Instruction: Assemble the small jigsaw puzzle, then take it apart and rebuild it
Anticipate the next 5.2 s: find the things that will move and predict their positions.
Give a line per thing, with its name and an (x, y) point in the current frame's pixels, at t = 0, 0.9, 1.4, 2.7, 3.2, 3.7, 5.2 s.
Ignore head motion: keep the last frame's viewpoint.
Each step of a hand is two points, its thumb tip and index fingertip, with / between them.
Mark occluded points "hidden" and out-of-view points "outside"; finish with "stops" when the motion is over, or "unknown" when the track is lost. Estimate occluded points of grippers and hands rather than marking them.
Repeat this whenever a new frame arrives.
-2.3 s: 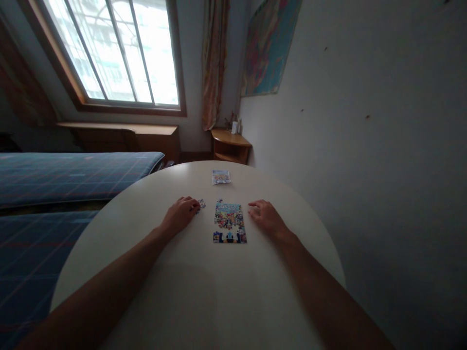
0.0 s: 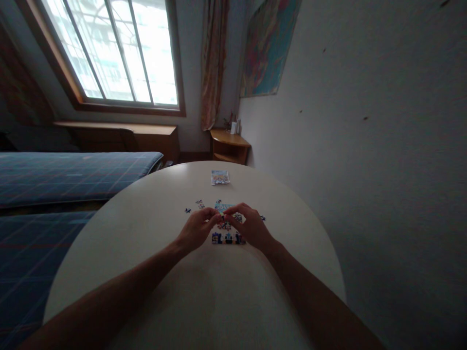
small multicolored jigsaw piece: (223, 216) (229, 223) stops
left hand: (222, 215)/(221, 221) (220, 234)/(226, 232) (221, 234)/(227, 234) (221, 234)/(227, 233) (222, 235)/(226, 233) (220, 229)/(225, 227) (191, 214)/(192, 215)
right hand: (226, 217)/(225, 214) (234, 224)/(230, 223) (233, 224)/(230, 225) (231, 223)/(230, 220) (230, 223)/(234, 216) (230, 222)/(235, 214) (233, 219)/(235, 214)

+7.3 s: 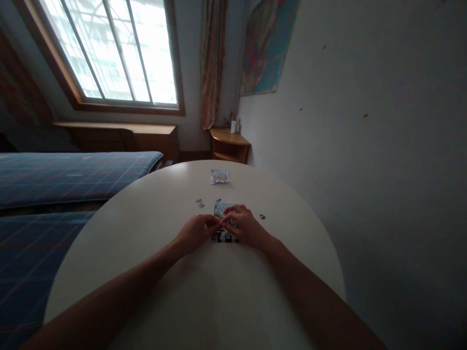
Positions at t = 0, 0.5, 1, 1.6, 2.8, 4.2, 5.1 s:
left hand: (219, 226)/(221, 227) (220, 225)/(222, 228) (218, 226)/(222, 226) (218, 227)/(220, 227) (217, 234)/(216, 218) (215, 243)/(223, 223) (216, 243)/(224, 223)
right hand: (223, 226)/(222, 225) (223, 226)/(222, 226) (223, 227)/(222, 227) (222, 227)/(223, 226) (221, 228)/(224, 220) (261, 220)/(261, 218) (257, 224)/(253, 219)

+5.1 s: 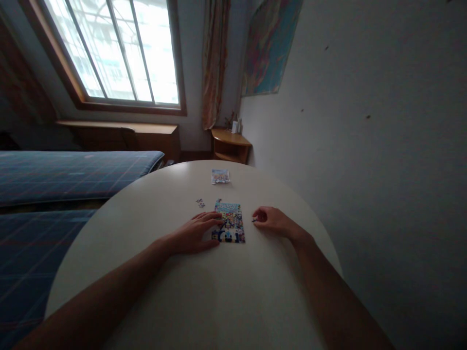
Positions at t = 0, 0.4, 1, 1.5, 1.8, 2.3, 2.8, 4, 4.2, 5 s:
dark blue jigsaw piece: (254, 221) (249, 220) (242, 222) (237, 224) (237, 225) (234, 226) stops
right hand: (257, 224)/(254, 219) (249, 218)/(248, 219) (243, 222)/(240, 221) (240, 225)/(234, 223) (238, 225)/(234, 225) (236, 228)/(232, 225) stops

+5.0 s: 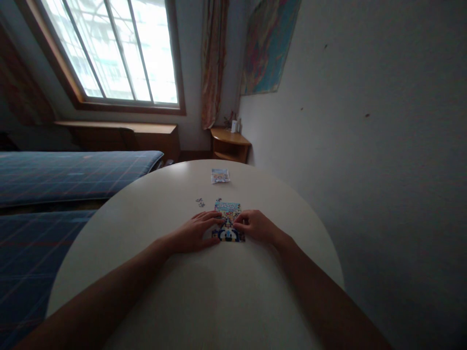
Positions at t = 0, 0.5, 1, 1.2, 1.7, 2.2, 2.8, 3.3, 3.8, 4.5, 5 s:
blue patterned jigsaw piece: (218, 199) (218, 199) (218, 199) (218, 199) (218, 199) (218, 200) (212, 204) (207, 213) (206, 218) (206, 220) (218, 218)
left hand: (217, 241)/(225, 222) (217, 241)/(225, 223) (216, 241)/(225, 223) (218, 237)/(225, 222) (208, 215)/(208, 205) (216, 208)/(220, 200) (213, 210)/(216, 202) (208, 217)/(211, 210) (204, 220)/(206, 218) (203, 223)/(204, 219) (217, 217)/(217, 219)
right hand: (234, 226)/(233, 226) (234, 224)/(234, 224) (233, 227)/(233, 214) (233, 227)/(232, 215) (236, 227)/(234, 214) (236, 222)/(234, 215) (238, 222)/(235, 215) (239, 222)/(235, 215) (239, 222)/(236, 215) (238, 222)/(235, 215) (233, 221)/(230, 217)

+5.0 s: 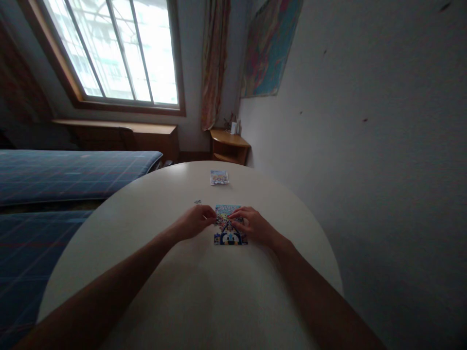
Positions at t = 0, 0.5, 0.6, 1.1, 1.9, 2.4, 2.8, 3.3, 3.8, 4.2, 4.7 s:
blue patterned jigsaw piece: (217, 220) (227, 223) (227, 224) (229, 228) (230, 230) stops
pale patterned jigsaw piece: (199, 206) (199, 206) (199, 206) (199, 206) (199, 206) (199, 206) (199, 206) (201, 214) (203, 222) (201, 232) (195, 232)
pale patterned jigsaw piece: (198, 202) (198, 202) (198, 202) (198, 202) (198, 202) (198, 202) (198, 202) (199, 210) (200, 219) (201, 226) (203, 230)
left hand: (216, 219)/(215, 221) (225, 226)/(224, 226) (223, 229)/(224, 224) (223, 238)/(225, 219) (225, 237)/(226, 218) (225, 237)/(227, 218) (225, 237)/(230, 216) (210, 211)/(209, 199) (202, 223)/(206, 223) (196, 228)/(200, 223) (200, 226)/(201, 227)
right hand: (232, 223)/(229, 219) (230, 224)/(229, 224) (231, 225)/(229, 225) (230, 229)/(227, 230) (231, 230)/(229, 231) (230, 231)/(233, 231) (227, 230)/(227, 218) (228, 227)/(227, 219) (231, 226)/(228, 220) stops

